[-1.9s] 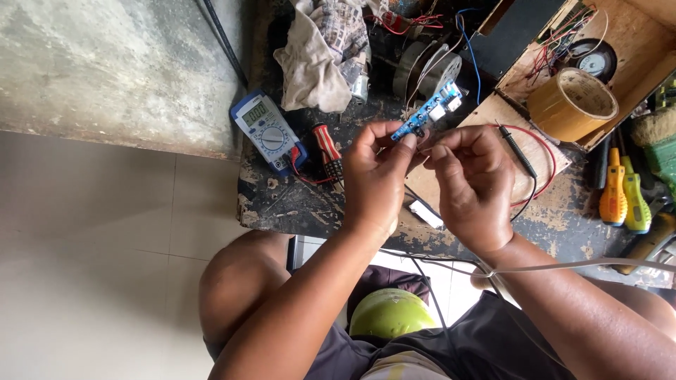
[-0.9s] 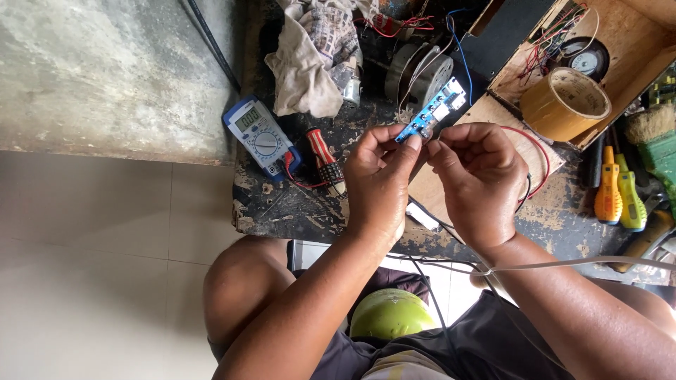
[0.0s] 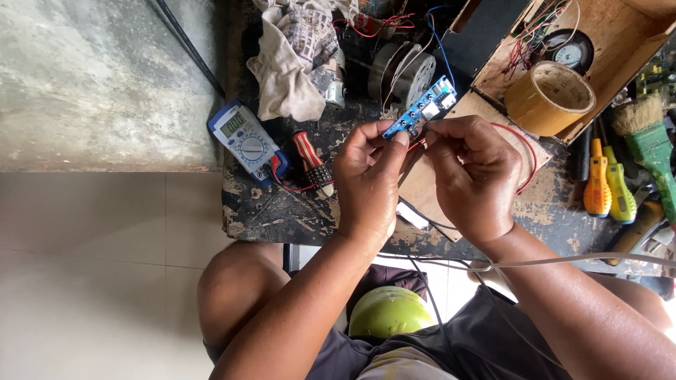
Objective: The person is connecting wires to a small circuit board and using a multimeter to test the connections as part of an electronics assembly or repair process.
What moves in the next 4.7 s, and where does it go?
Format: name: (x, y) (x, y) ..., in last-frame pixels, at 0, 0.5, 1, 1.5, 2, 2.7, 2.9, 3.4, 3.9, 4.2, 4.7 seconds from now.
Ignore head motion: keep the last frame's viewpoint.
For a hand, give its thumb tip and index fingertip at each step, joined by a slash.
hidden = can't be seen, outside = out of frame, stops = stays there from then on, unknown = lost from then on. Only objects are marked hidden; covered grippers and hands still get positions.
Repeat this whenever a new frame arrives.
small blue circuit board: (421, 110) (418, 112) (412, 117) (413, 117) (415, 118) stops
right hand: (430, 133)/(428, 127) (429, 135)/(424, 127) (417, 139)/(422, 134) (420, 138)/(422, 139) (421, 142)/(421, 139) stops

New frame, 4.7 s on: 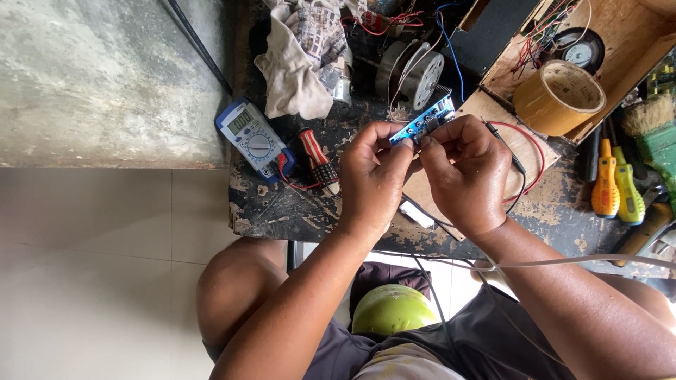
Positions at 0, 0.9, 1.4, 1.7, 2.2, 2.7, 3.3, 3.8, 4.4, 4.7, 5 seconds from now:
left hand: (409, 142)/(409, 131) (409, 146)/(412, 133) (409, 145)/(412, 134) (408, 145)/(411, 132) (410, 142)/(412, 129) (408, 141)/(411, 125) (410, 140)/(425, 102) (414, 146)/(420, 100) (414, 145)/(421, 106) stops
right hand: (433, 144)/(431, 143) (429, 145)/(426, 144) (430, 146)/(425, 145) (427, 146)/(423, 144) (431, 145)/(426, 143) (433, 143)/(432, 143) (434, 135)/(438, 136) (443, 136)/(447, 139) (445, 136)/(446, 138) stops

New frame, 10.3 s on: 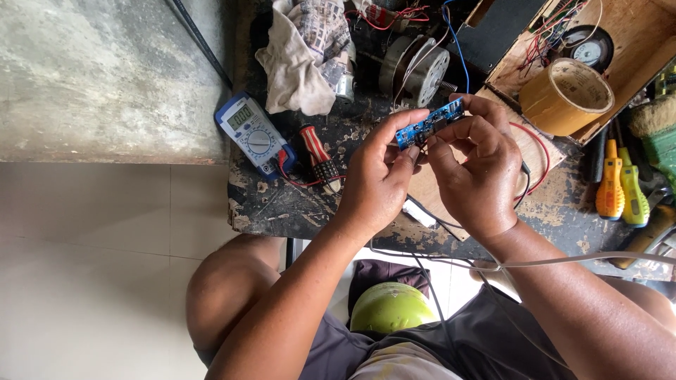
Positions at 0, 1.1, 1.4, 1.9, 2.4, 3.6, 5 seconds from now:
left hand: (411, 145)/(424, 106) (409, 146)/(423, 109) (410, 147)/(424, 109) (410, 145)/(422, 106) (406, 140)/(410, 109) (411, 142)/(410, 101) (418, 152)/(418, 114)

